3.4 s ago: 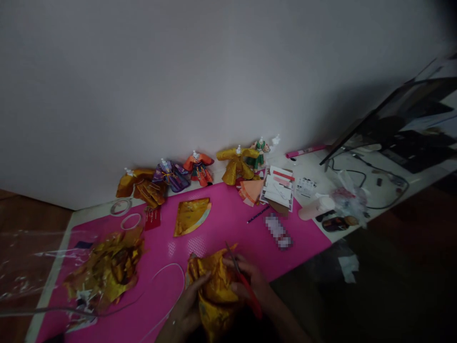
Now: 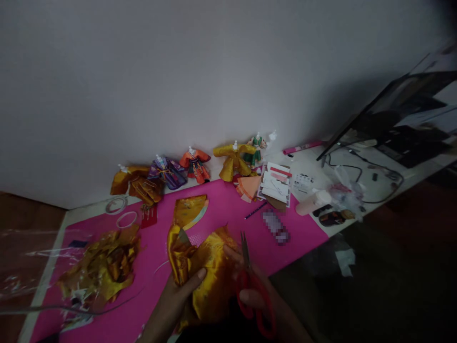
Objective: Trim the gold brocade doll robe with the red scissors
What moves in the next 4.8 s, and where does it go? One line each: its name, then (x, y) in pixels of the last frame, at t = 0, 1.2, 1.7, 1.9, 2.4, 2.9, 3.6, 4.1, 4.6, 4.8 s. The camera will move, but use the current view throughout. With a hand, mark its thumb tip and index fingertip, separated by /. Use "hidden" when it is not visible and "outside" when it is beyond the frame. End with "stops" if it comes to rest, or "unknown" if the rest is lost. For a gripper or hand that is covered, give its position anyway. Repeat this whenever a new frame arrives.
gold brocade fabric: (207, 272) (186, 278) (188, 273) (197, 268) (193, 284) (186, 302) (165, 315) stops
red-handled scissors: (251, 284) hidden (255, 268) (248, 274) (235, 286) (243, 292) (247, 322) (236, 324) (228, 328) (227, 329)
left hand: (209, 264)/(201, 244) (174, 280)/(180, 258) (173, 268)/(180, 258) (183, 264)/(190, 252) (202, 290)/(202, 250) (191, 284)/(194, 255) (170, 307)/(183, 277) (169, 314)/(191, 282) (166, 319)/(184, 286) (167, 321)/(186, 288)

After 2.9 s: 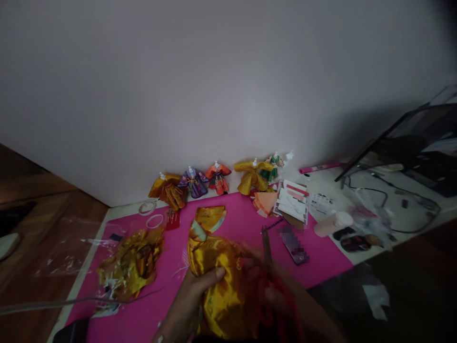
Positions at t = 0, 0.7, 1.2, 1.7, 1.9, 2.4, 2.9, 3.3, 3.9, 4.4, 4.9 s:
gold brocade fabric: (223, 281) (211, 284) (210, 286) (208, 285) (208, 285) (209, 285) (209, 285) (208, 286) (207, 285) (202, 284) (202, 285)
red-handled scissors: (272, 277) (275, 305) (263, 312) (256, 313) (255, 313) stops
left hand: (227, 268)/(224, 250) (217, 276)/(221, 262) (215, 282)/(226, 267) (211, 287)/(220, 269) (212, 289)/(222, 271) (215, 286)/(225, 265) (214, 285)/(225, 267) (214, 286)/(223, 268) (212, 287)/(219, 271) (208, 289)/(215, 273) (209, 288)/(213, 269)
right hand: (263, 296)/(242, 249) (276, 332)/(252, 293) (259, 334)/(241, 316) (248, 341)/(236, 327) outside/(236, 327) outside/(235, 325) outside/(233, 330) outside/(236, 330) (246, 338)/(239, 334) outside/(241, 324) outside/(239, 328)

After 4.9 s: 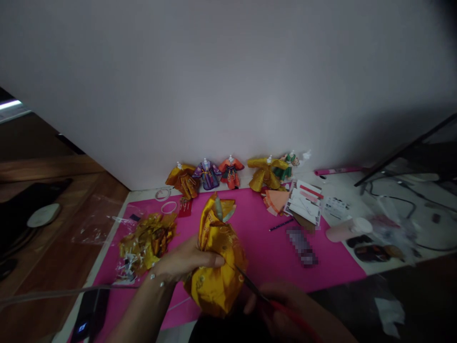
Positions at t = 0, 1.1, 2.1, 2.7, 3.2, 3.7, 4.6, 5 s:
red-handled scissors: (264, 298) (266, 302) (270, 295) (273, 298) (271, 300) (267, 299) stops
left hand: (225, 267)/(228, 252) (226, 265)/(232, 250) (224, 262)/(229, 244) (230, 270)/(235, 249) (230, 277)/(239, 246) (227, 274)/(238, 237) (223, 270)/(232, 239) (225, 270)/(233, 243)
right hand: (270, 323)/(250, 308) (282, 331)/(255, 314) (280, 319)/(261, 302) (293, 332)/(259, 309) (275, 339)/(257, 320) (269, 328)/(255, 313) (267, 320)/(255, 308) (269, 324)/(254, 308)

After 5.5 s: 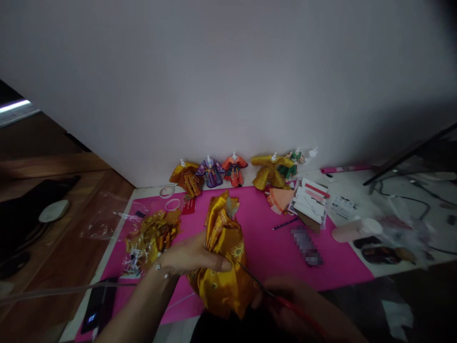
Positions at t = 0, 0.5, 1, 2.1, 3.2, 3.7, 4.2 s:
gold brocade fabric: (225, 261) (228, 262) (227, 261) (227, 258) (232, 249) (231, 243) (232, 217)
red-handled scissors: (270, 294) (270, 293) (270, 293) hidden (256, 223) (266, 207) (275, 192)
left hand: (233, 274)/(240, 248) (236, 276)/(245, 252) (236, 275)/(242, 251) (232, 268)/(240, 247) (245, 238)/(246, 233) (235, 245)/(234, 236) (228, 197)/(225, 200)

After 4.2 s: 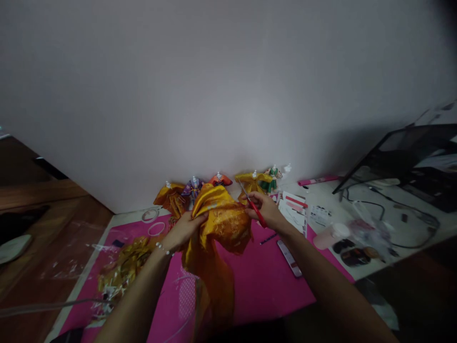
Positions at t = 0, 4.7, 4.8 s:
gold brocade fabric: (216, 233) (206, 270) (205, 270)
red-handled scissors: (253, 207) (268, 276) (263, 296)
left hand: (212, 215)/(210, 218) (209, 255)/(209, 246) (207, 254)/(206, 244)
right hand: (240, 204)/(240, 202) (268, 292)/(249, 275) (269, 317)/(248, 295)

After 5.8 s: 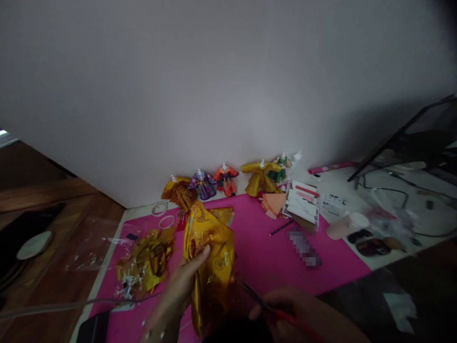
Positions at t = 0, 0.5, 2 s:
left hand: (216, 246)/(215, 239) (220, 247)/(217, 239) (240, 269)/(231, 253)
right hand: (272, 338)/(254, 317) (265, 333)/(248, 315) (257, 322)/(252, 319)

